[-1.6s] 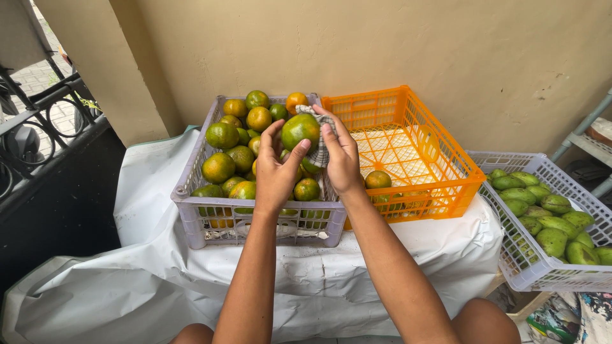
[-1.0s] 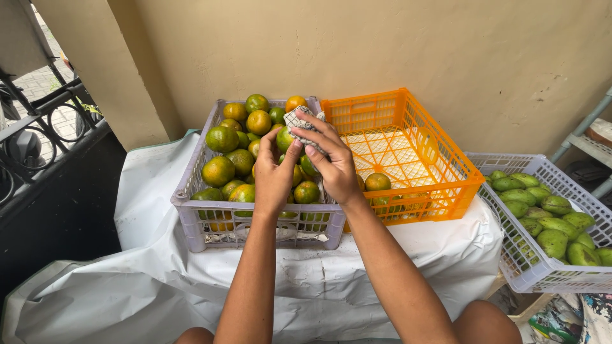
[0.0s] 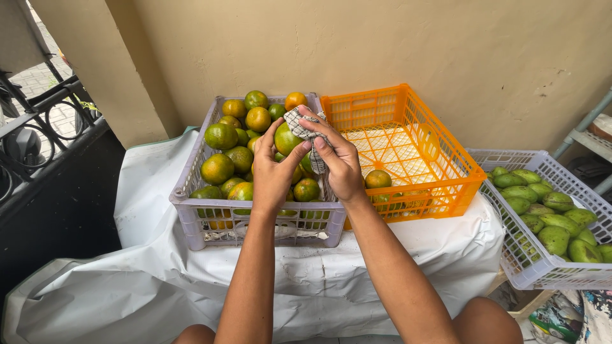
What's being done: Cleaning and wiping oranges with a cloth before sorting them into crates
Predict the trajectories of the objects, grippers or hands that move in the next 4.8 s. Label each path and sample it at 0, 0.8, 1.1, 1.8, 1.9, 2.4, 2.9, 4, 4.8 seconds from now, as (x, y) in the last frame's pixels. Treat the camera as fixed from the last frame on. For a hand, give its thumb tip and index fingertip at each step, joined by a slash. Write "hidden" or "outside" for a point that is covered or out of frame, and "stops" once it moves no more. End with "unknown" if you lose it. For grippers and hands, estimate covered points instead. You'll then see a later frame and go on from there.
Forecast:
green orange: (291, 139) (302, 135) (299, 139) (305, 141) (300, 142) (310, 142) (301, 144) (296, 149) (299, 152)
white checkered cloth: (308, 130) (320, 125) (313, 126) (321, 130) (317, 129) (322, 127) (309, 123) (307, 133) (305, 137)
left hand: (308, 144)/(280, 120) (317, 149)/(289, 120) (318, 152)/(289, 121) (314, 152)/(294, 125) (319, 152)/(290, 122) (322, 159)/(297, 123) (314, 157)/(292, 122) (308, 158)/(291, 132) (313, 161)/(295, 134)
right hand: (315, 136)/(297, 118) (327, 126)/(313, 106) (323, 129)/(309, 109) (331, 124)/(317, 108) (324, 126)/(309, 110) (333, 122)/(318, 107) (309, 133)/(293, 122) (298, 144)/(282, 129) (303, 138)/(291, 125)

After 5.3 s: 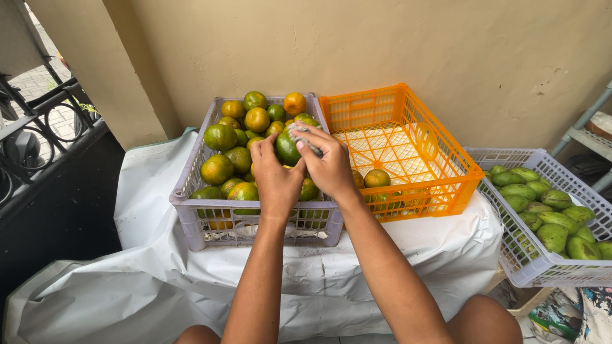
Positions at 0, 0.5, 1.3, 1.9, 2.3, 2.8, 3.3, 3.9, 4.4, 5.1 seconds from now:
green orange: (291, 147) (303, 143) (288, 153) stops
white checkered cloth: (304, 136) (321, 133) (289, 141) (310, 144) stops
left hand: (303, 156)/(277, 135) (317, 160)/(291, 128) (268, 138)/(285, 137) (270, 134)/(284, 129) (266, 134)/(282, 133) (270, 136)/(286, 134) stops
right hand: (300, 144)/(289, 132) (326, 124)/(316, 122) (294, 152)/(275, 137) (315, 132)/(307, 120) (304, 136)/(299, 120) (298, 149)/(298, 123) (301, 152)/(297, 123) (301, 154)/(296, 124) stops

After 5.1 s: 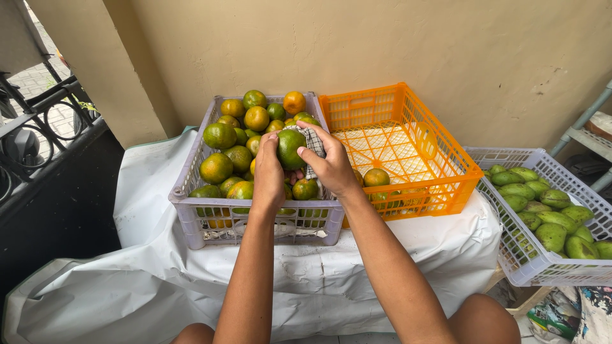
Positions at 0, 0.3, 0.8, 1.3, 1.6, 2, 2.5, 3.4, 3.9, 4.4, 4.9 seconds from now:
white checkered cloth: (312, 143) (313, 143) (313, 147) (313, 146) (316, 147) (318, 147) (314, 138) (317, 133) (317, 139) (304, 125) (301, 130)
left hand: (271, 136)/(286, 132) (272, 137)/(286, 133) (271, 136)/(287, 131) (270, 136)/(285, 131) (272, 135)/(287, 130) (271, 135)/(286, 130) (295, 137)/(286, 130) (288, 145)/(284, 128) (285, 144)/(282, 130) (295, 140)/(287, 129) (310, 152)/(286, 130)
right hand: (299, 155)/(294, 125) (306, 154)/(297, 124) (316, 131)/(304, 118) (321, 132)/(320, 127) (327, 122)/(312, 128) (322, 130)/(306, 131) (310, 135)/(305, 121) (327, 122)/(315, 111) (351, 120)/(306, 114) (304, 136)/(288, 117) (305, 135)/(286, 124)

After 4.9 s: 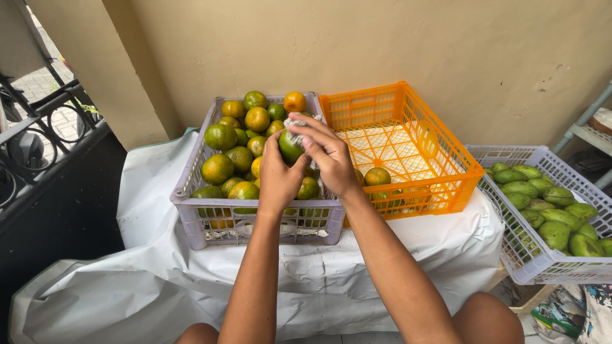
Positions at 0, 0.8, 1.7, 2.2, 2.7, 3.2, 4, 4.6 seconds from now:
green orange: (294, 145) (304, 148) (310, 145) (306, 152) (305, 148) (308, 153) (307, 149) (310, 145)
white checkered cloth: (300, 131) (313, 135) (322, 135) (316, 135) (314, 138) (317, 134) (316, 140) (325, 146)
left hand: (310, 153)/(286, 131) (318, 163)/(296, 131) (319, 163)/(302, 130) (318, 167)/(305, 136) (316, 165)/(296, 134) (318, 168)/(306, 137) (315, 168)/(301, 133) (318, 163)/(301, 131)
right hand: (304, 136)/(286, 126) (319, 127)/(302, 119) (329, 121)/(317, 116) (317, 127)/(306, 122) (314, 131)/(304, 124) (320, 125)/(309, 124) (312, 131)/(303, 124) (330, 117)/(319, 127)

